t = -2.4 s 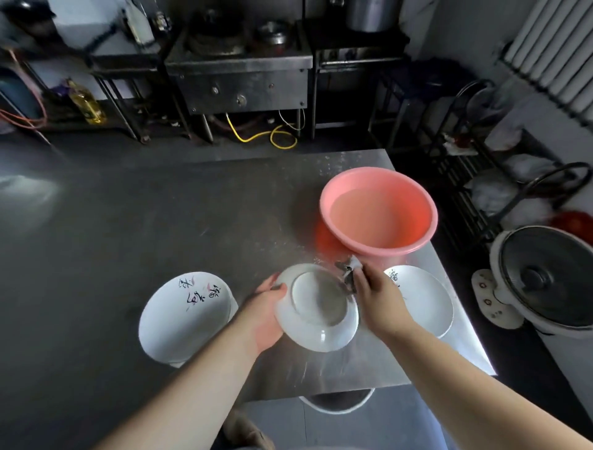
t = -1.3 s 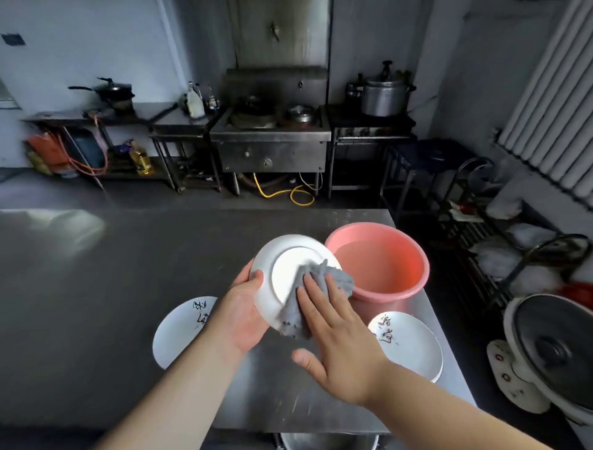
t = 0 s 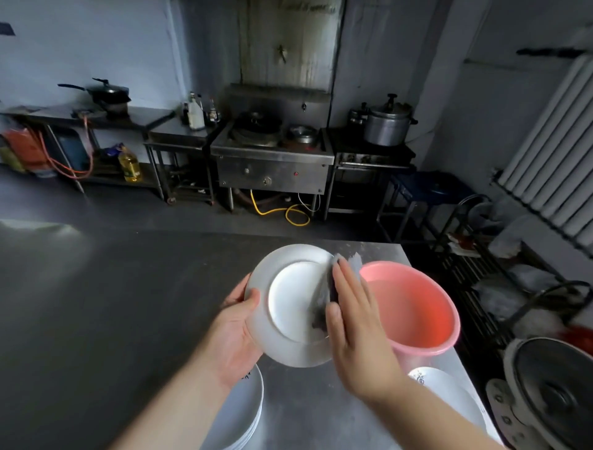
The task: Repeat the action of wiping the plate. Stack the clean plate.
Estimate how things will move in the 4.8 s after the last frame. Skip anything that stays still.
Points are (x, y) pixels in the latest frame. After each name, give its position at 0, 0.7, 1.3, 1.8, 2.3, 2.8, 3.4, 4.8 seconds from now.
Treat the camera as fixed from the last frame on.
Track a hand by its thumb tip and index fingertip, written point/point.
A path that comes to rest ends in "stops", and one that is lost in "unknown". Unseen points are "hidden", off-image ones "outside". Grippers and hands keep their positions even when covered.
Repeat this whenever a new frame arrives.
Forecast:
gray cleaning cloth: (335, 286) (332, 302) (336, 270) (345, 275) (346, 304) (415, 304) (549, 386) (484, 399)
white plate with calligraphy: (296, 305) (306, 281) (290, 276) (303, 293) (330, 262) (371, 291) (475, 350) (446, 409)
left hand: (261, 290)/(273, 269) (273, 282)/(277, 261) (256, 274)/(284, 262) (273, 274)/(291, 266) (315, 277)/(345, 285) (362, 287)/(391, 296) (445, 324)/(464, 325) (410, 402)/(399, 400)
right hand: (332, 301)/(336, 263) (330, 319)/(349, 282) (339, 281)/(350, 248) (347, 288)/(355, 256) (315, 333)/(351, 288) (393, 321)/(408, 284) (507, 316)/(522, 352) (476, 399)/(477, 397)

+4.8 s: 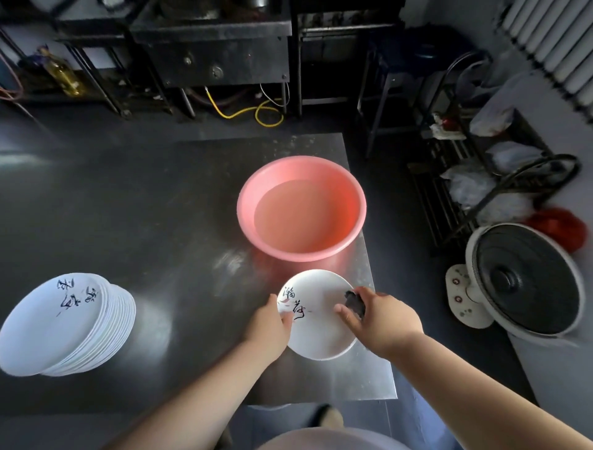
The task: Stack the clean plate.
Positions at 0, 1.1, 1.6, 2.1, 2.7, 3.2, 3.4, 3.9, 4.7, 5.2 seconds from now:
gray cleaning cloth: (354, 303) (121, 323) (153, 340) (240, 379) (214, 312) (203, 326) (203, 334) (215, 312) (219, 334) (225, 338)
white plate with calligraphy: (52, 323) (50, 325) (92, 307) (199, 339) (202, 341) (205, 336) (203, 335) (203, 334) (201, 333) (200, 329)
left hand: (285, 309)/(278, 307) (13, 330)/outside (52, 313)/(30, 323) (163, 346)/(158, 345) (180, 364)/(174, 324) (187, 365)/(174, 322) (185, 363)/(175, 322) (187, 364)/(174, 321) (185, 363)/(170, 322) (184, 361)/(167, 321)
right hand: (338, 306)/(354, 300) (107, 301)/(120, 301) (155, 295)/(160, 299) (246, 335)/(251, 340) (202, 335)/(201, 310) (179, 378)/(192, 328) (177, 406)/(186, 349) (187, 363)/(204, 315) (192, 390)/(213, 335) (199, 387)/(225, 334)

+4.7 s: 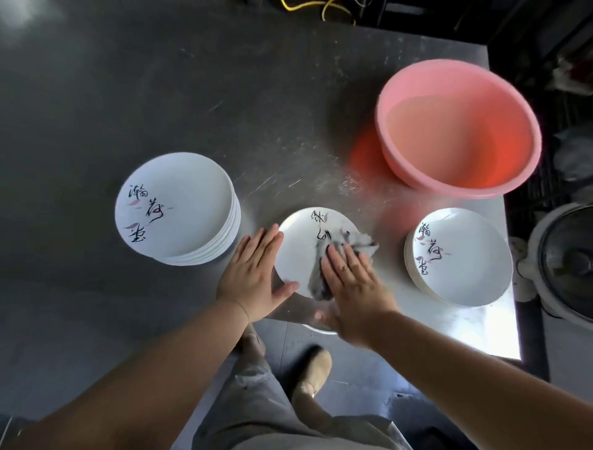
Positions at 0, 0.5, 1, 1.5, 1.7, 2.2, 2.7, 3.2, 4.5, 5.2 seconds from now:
gray cleaning cloth: (339, 258) (347, 264) (328, 218) (350, 252) (347, 244) (355, 237) (347, 256) (347, 269) (356, 260) (387, 90)
white plate with calligraphy: (318, 252) (317, 248) (316, 254) (317, 253) (317, 247) (318, 236) (316, 242) (308, 248) (307, 239) (344, 152)
left hand: (294, 279)/(275, 233) (290, 276)/(272, 231) (286, 278)/(275, 232) (290, 278)/(277, 232) (299, 281)/(274, 237) (300, 277)/(282, 251) (304, 282)/(292, 281) (311, 294)/(306, 284) (282, 235)/(272, 250) (297, 126)/(314, 98)
right hand: (312, 308)/(326, 257) (320, 307)/(339, 259) (313, 257)/(317, 209) (332, 285)/(347, 246) (328, 270)/(346, 233) (332, 257)/(351, 226) (320, 287)/(343, 253) (317, 306)/(330, 270) (372, 237)/(353, 244) (395, 102)/(388, 65)

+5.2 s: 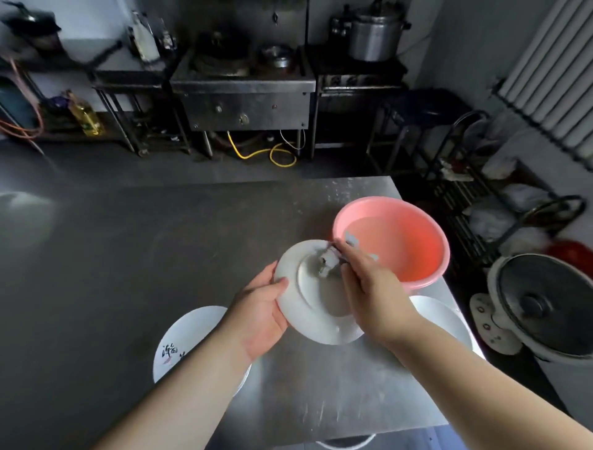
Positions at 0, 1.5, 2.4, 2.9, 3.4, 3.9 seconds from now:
gray cleaning cloth: (339, 257) (328, 227) (321, 179) (316, 169) (408, 157) (515, 204)
white plate with calligraphy: (324, 292) (299, 215) (297, 232) (316, 247) (362, 213) (422, 189)
left hand: (292, 285)/(297, 262) (258, 215)/(267, 178) (257, 219)/(274, 184) (288, 227)/(306, 187) (313, 210)/(323, 164) (379, 204)/(377, 157)
right hand: (345, 265)/(335, 242) (294, 305)/(313, 224) (307, 219)/(321, 158) (298, 216)/(313, 148) (407, 178)/(409, 121) (502, 243)/(512, 168)

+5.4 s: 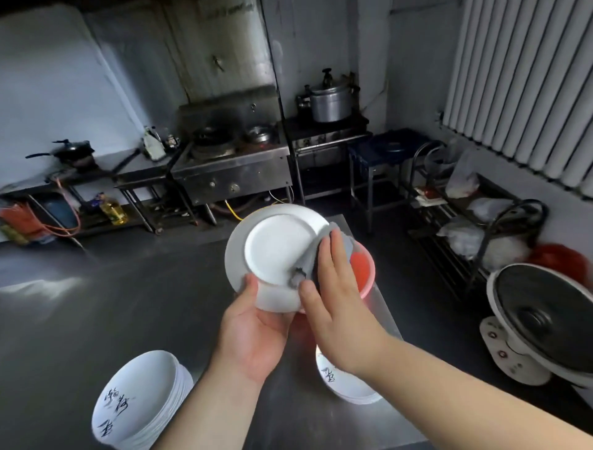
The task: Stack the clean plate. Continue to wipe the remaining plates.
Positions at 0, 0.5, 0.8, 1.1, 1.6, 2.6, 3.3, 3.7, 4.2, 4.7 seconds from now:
gray cleaning cloth: (321, 255) (344, 239) (348, 258) (357, 279) (441, 359) (396, 370) (255, 333) (189, 382) (188, 385) (272, 394)
white plate with calligraphy: (280, 257) (297, 262) (304, 259) (319, 273) (362, 338) (354, 357) (349, 353) stops
white plate with calligraphy: (135, 396) (135, 396) (135, 396) (135, 396) (135, 396) (135, 396) (135, 396) (123, 395) (129, 387) (223, 378)
left hand: (254, 272)/(281, 261) (280, 260)/(306, 256) (292, 268)/(322, 269) (308, 274)/(334, 278) (341, 318)/(345, 311) (328, 355)/(312, 346) (180, 359)/(177, 364) (99, 401)/(89, 417) (107, 386)/(92, 404) (198, 389)/(196, 386)
right hand: (302, 278)/(334, 231) (337, 261)/(348, 224) (324, 276)/(344, 244) (336, 295)/(352, 265) (395, 312)/(404, 338) (390, 353)/(388, 339) (238, 340)/(255, 332) (166, 368)/(181, 369) (182, 365)/(189, 370) (265, 367)/(273, 377)

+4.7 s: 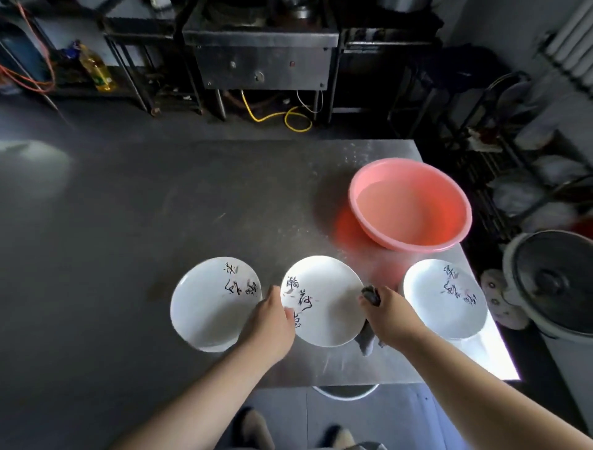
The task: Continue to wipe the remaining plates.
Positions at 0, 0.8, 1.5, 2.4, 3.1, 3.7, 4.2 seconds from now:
gray cleaning cloth: (369, 323) (339, 301) (324, 314) (338, 309) (348, 322) (357, 315) (358, 323)
white plate with calligraphy: (322, 301) (329, 319) stops
left hand: (285, 304)/(283, 301) (310, 340)/(291, 303) stops
right hand: (361, 295)/(368, 306) (327, 323)/(326, 294) (323, 372)/(312, 327) (328, 361)/(319, 317) (334, 376)/(329, 331) (340, 364)/(344, 317) (353, 374)/(347, 330)

